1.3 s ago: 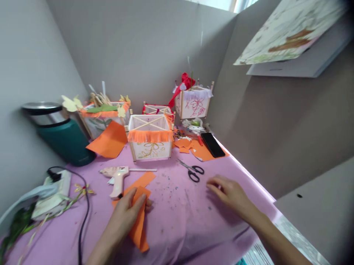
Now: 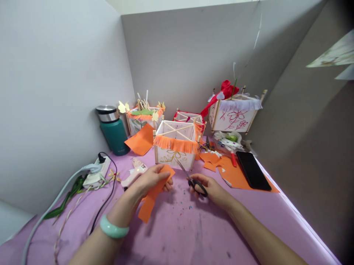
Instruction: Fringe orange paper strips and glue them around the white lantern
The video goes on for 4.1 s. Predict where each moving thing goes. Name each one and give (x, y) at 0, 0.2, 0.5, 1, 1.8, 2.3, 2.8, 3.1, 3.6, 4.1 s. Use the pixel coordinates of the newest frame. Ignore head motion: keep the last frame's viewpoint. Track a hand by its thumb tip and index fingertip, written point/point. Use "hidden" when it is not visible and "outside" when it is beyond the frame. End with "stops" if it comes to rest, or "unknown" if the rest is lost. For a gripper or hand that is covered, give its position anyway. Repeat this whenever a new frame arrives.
black-handled scissors: (192, 183) (200, 187) (196, 189) (199, 191) (192, 192) stops
orange paper strip: (155, 193) (163, 189) (165, 192) stops
left hand: (173, 172)/(171, 177) (182, 170)/(180, 179) (182, 175)/(182, 177) unknown
right hand: (192, 186)/(188, 181) (195, 192)/(191, 181) (192, 195)/(190, 182) (192, 192)/(192, 182) (188, 203)/(187, 189) (189, 203)/(189, 191) (188, 202)/(188, 192) (189, 200)/(188, 192) stops

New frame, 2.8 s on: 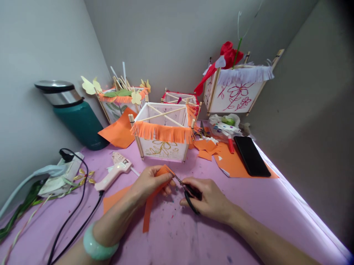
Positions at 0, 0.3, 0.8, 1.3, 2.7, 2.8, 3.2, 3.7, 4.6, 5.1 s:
left hand: (176, 174)/(173, 178) (176, 174)/(172, 178) (175, 172)/(172, 178) (172, 169)/(170, 175) (171, 169)/(168, 172) stops

